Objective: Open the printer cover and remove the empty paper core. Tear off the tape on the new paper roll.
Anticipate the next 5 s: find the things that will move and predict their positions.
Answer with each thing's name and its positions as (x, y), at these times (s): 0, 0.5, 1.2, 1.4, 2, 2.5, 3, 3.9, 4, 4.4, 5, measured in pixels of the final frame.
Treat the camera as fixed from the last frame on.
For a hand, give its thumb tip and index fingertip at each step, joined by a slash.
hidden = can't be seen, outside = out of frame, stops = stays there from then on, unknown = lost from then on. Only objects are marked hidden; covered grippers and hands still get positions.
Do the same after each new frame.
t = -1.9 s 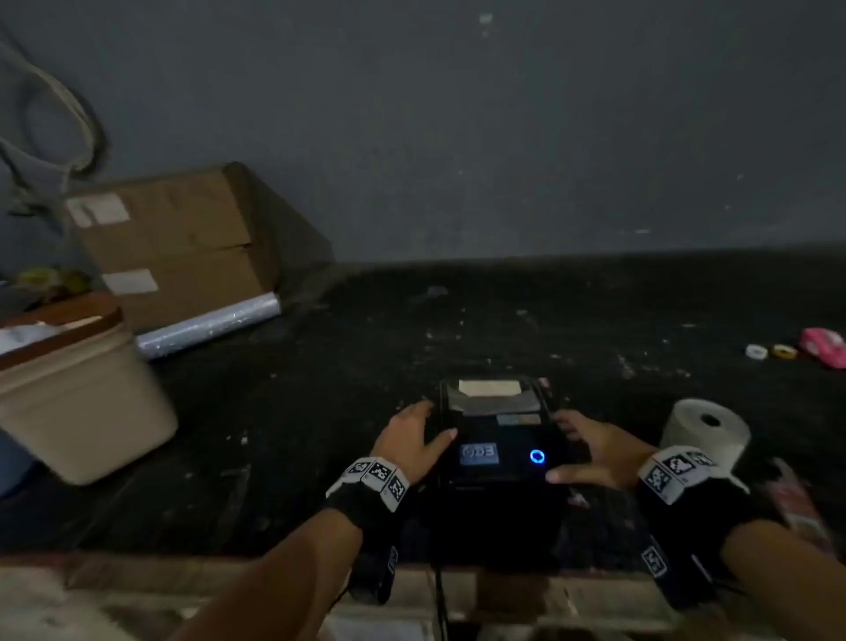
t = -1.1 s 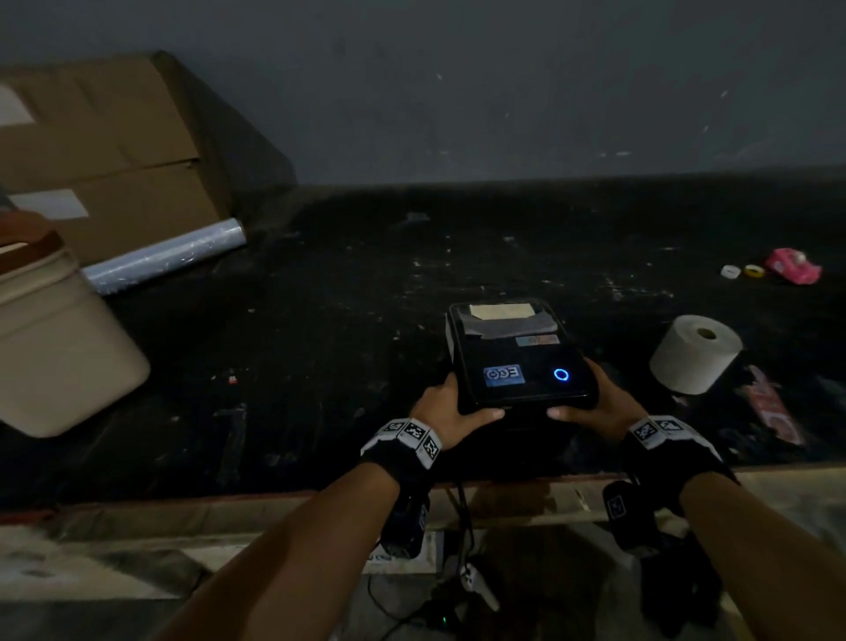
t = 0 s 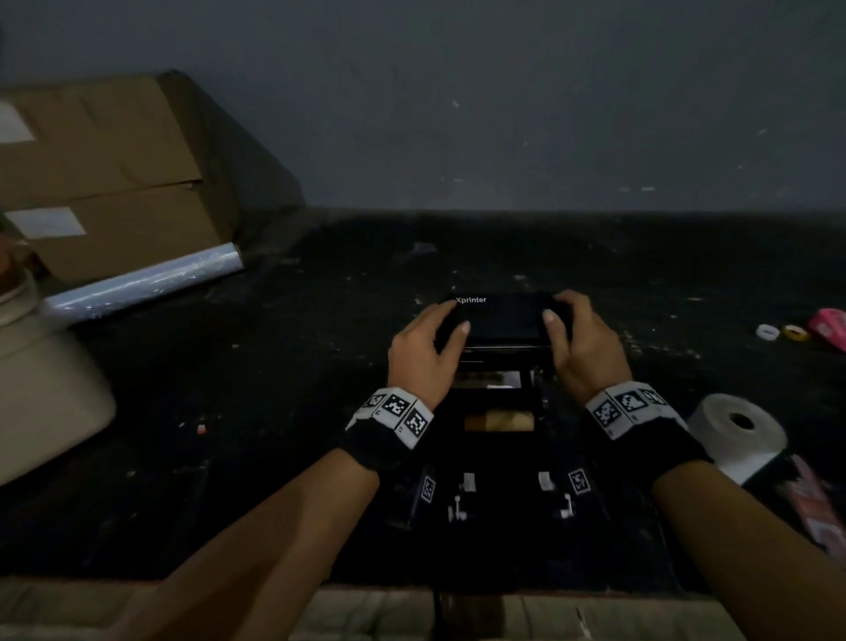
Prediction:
black printer cover: (504, 326) (498, 302) (498, 317) stops
brown cardboard core: (498, 422) (498, 422) (498, 422) (498, 416) (600, 396) (740, 423) (743, 375) (708, 403) (701, 427) (656, 463) (667, 457)
black roll spindle with end plate: hidden hidden hidden (534, 411) (662, 403) (814, 442) (799, 388) (757, 413) (761, 430) (766, 504) (739, 511)
black roll guide plate: hidden hidden hidden (456, 416) (541, 379) (631, 371) (629, 397) hidden hidden hidden hidden
left hand: (465, 324)/(454, 300) (453, 285)/(447, 272) (462, 436)/(447, 422) (461, 421)/(448, 418) (541, 397)/(546, 368) (648, 386)/(648, 384) (643, 411)/(625, 399) (684, 410)/(677, 394) (671, 440)/(664, 421) (619, 455)/(615, 440) (609, 458)/(616, 458)
right hand: (548, 314)/(555, 299) (545, 282)/(540, 268) (522, 439)/(527, 405) (525, 426)/(526, 392) (674, 409)/(662, 380) (835, 443)/(814, 427) (816, 382)/(799, 374) (773, 405)/(756, 397) (787, 422)/(770, 414) (807, 507)/(795, 495) (772, 511)/(777, 507)

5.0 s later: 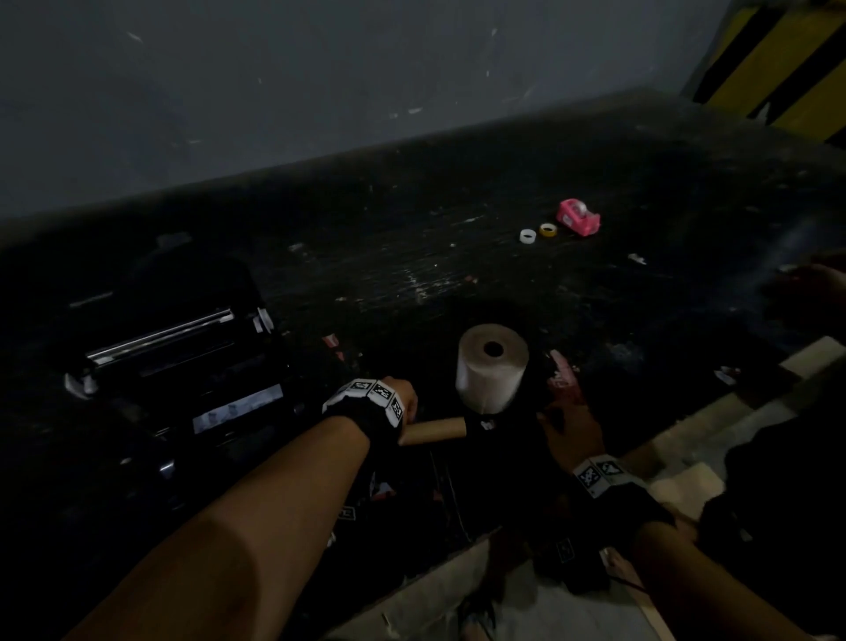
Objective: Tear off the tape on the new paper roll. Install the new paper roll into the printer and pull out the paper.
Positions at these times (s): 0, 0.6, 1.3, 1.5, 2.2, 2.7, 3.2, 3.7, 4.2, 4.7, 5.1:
black roll spindle with end plate: (518, 426) hidden hidden hidden hidden hidden hidden hidden (511, 414) (487, 294) (434, 296)
white paper roll: (490, 367) (482, 368) (488, 301) (478, 294) (406, 313) (388, 329) (397, 341) (397, 330) (385, 346) (338, 326) (261, 330)
small white tape piece: hidden hidden (495, 286) (491, 278) (421, 285) (476, 353) (478, 370) stops
left hand: (396, 432)/(406, 425) (445, 369)/(442, 345) (473, 304)/(452, 262) (469, 298)/(454, 244) (398, 310)/(380, 269) (381, 326)/(360, 292) (389, 341)/(370, 305) (388, 330)/(369, 292) (373, 348)/(356, 303) (315, 337)/(296, 277) (225, 347)/(202, 275)
right hand: (539, 417)/(545, 409) (464, 386)/(481, 336) (504, 271)/(501, 281) (500, 260)/(491, 270) (434, 268)/(427, 268) (483, 342)/(477, 342) (483, 370)/(489, 367) (522, 398)/(523, 374) (521, 426)/(528, 410) (523, 288)/(526, 270) (471, 288)/(470, 272)

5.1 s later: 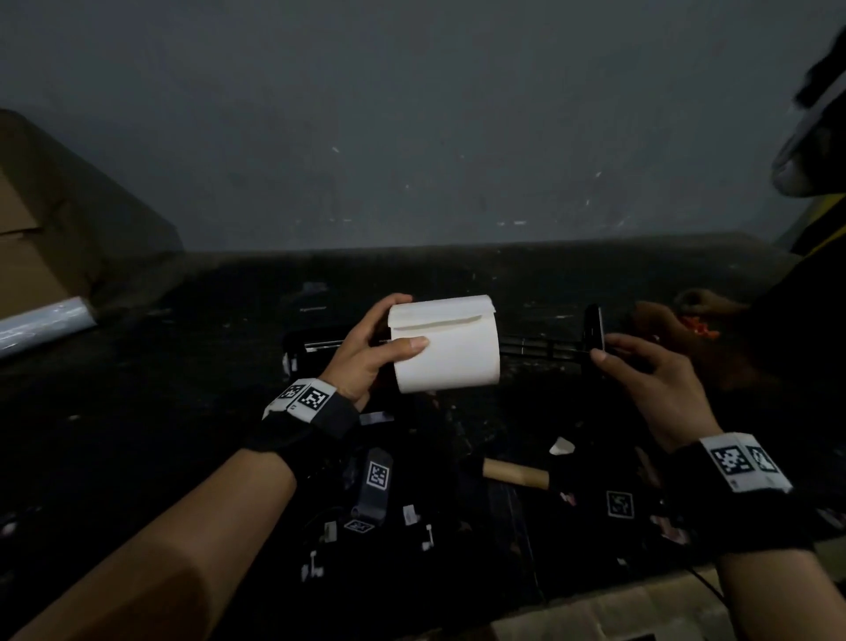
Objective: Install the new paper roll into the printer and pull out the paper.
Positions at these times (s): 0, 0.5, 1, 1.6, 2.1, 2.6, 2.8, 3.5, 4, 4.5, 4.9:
black roll spindle with end plate: (562, 350) (540, 370) (551, 364) (560, 358) hidden hidden hidden hidden hidden hidden (482, 339)
black roll guide plate: hidden hidden hidden hidden hidden hidden (467, 421) (472, 424) (493, 344) (430, 334) (359, 359)
white paper roll: (446, 344) (410, 370) (431, 372) (515, 363) (559, 392) (588, 381) (589, 384) (578, 394) (556, 347) (491, 332) (422, 352)
left hand: (427, 347)/(418, 301) (387, 371)/(384, 322) (407, 371)/(400, 326) (503, 365)/(490, 323) (561, 404)/(532, 359) (497, 404)/(489, 388) (480, 439)/(472, 428) (482, 443)/(475, 435) (487, 340)/(491, 332) (417, 318)/(439, 320) (351, 332)/(376, 336)
right hand: (594, 349)/(595, 337) (571, 371)/(574, 349) (581, 364)/(582, 340) (553, 350)/(536, 334) (572, 374)/(569, 348) (605, 372)/(597, 350) (607, 375)/(597, 354) (593, 384)/(589, 365) (578, 339)/(567, 323) (515, 332)/(518, 299) (434, 360)/(460, 309)

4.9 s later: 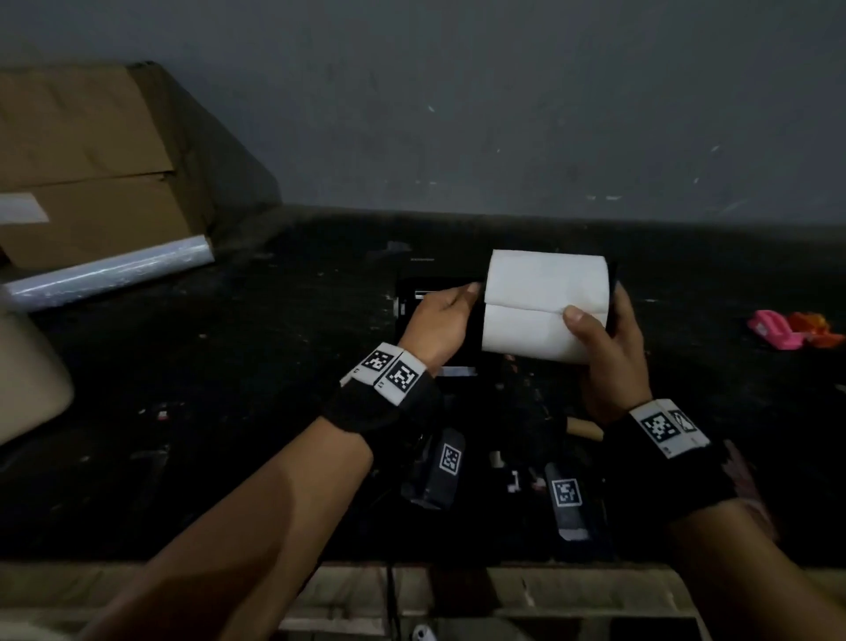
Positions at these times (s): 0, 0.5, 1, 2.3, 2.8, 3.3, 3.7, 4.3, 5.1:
black roll spindle with end plate: (613, 297) (537, 300) (491, 337) (503, 381) (499, 395) (499, 403) hidden hidden hidden
black roll guide plate: (478, 307) (412, 313) (378, 355) (418, 379) (420, 391) (418, 401) (417, 397) hidden hidden
white paper roll: (545, 305) (474, 315) (436, 354) (459, 383) (460, 396) (460, 406) stops
left hand: (477, 280)/(495, 288) (413, 305)/(429, 287) (408, 338)/(416, 337) (442, 399)/(429, 353) (441, 412)/(425, 364) (442, 428)/(423, 383) (441, 421)/(419, 377) (436, 435)/(425, 435) (431, 443)/(425, 443)
right hand: (568, 310)/(587, 269) (485, 320)/(511, 274) (446, 356)/(480, 305) (501, 390)/(501, 378) (500, 401)/(497, 392) (502, 401)/(499, 401) (480, 406)/(504, 428) (490, 433)/(496, 441) (486, 441)/(497, 455)

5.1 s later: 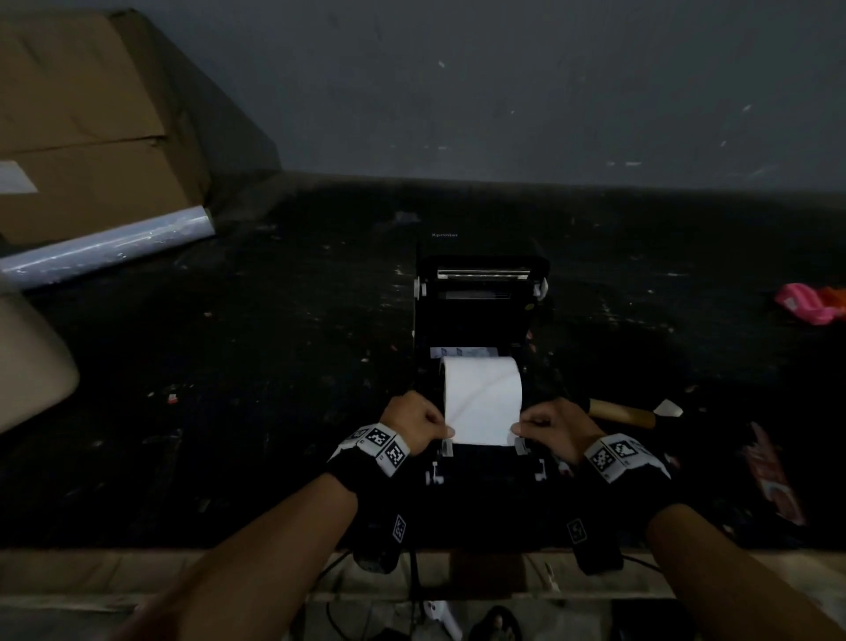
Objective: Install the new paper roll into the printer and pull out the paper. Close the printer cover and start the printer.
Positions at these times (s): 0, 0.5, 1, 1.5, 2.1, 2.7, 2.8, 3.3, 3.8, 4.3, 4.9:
left hand: (454, 428)/(446, 428) (453, 430)/(446, 429) (452, 433)/(444, 428) (450, 437)/(440, 432) (456, 429)/(440, 412) (466, 457)/(465, 457) (468, 458)/(467, 459) (470, 482)/(468, 479) (469, 532)/(468, 525) (416, 238)/(401, 233) (441, 266)/(424, 246)
right hand: (510, 427)/(523, 441) (508, 431)/(532, 444) (506, 430)/(525, 443) (507, 430)/(517, 439) (500, 468)/(496, 452) (503, 472)/(502, 468) (500, 476)/(501, 458) (513, 487)/(509, 487) (513, 535)/(512, 531) (539, 262)/(548, 252) (528, 269)/(539, 246)

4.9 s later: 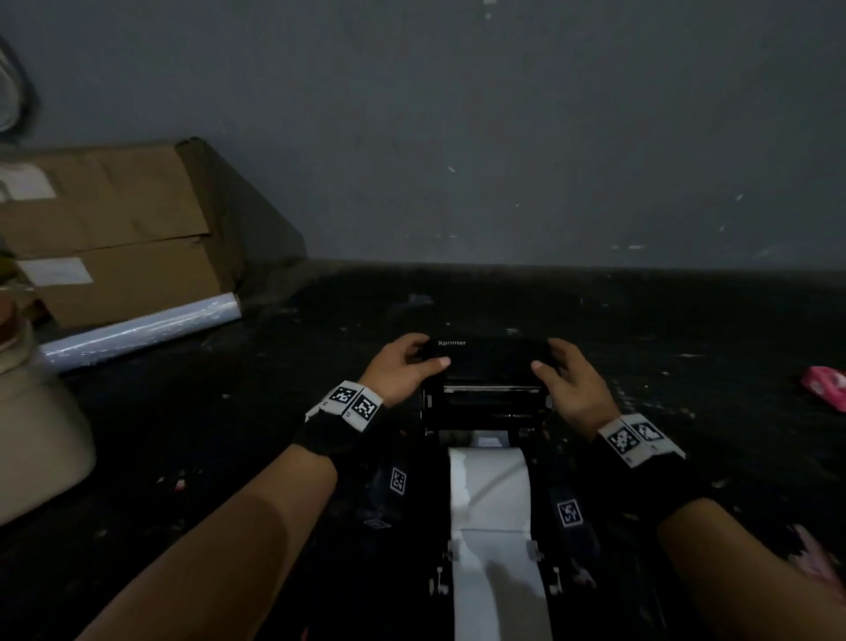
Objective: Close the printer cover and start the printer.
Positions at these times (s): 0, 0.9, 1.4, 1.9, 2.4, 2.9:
black printer cover: (486, 374) (497, 491) stops
left hand: (447, 360)/(431, 339) (477, 582)/(448, 483) (479, 589)/(446, 487) (480, 588)/(441, 491) (476, 586)/(436, 490) (470, 580)/(431, 488)
right hand: (532, 363)/(542, 339) (537, 569)/(568, 502) (538, 577)/(573, 510) stops

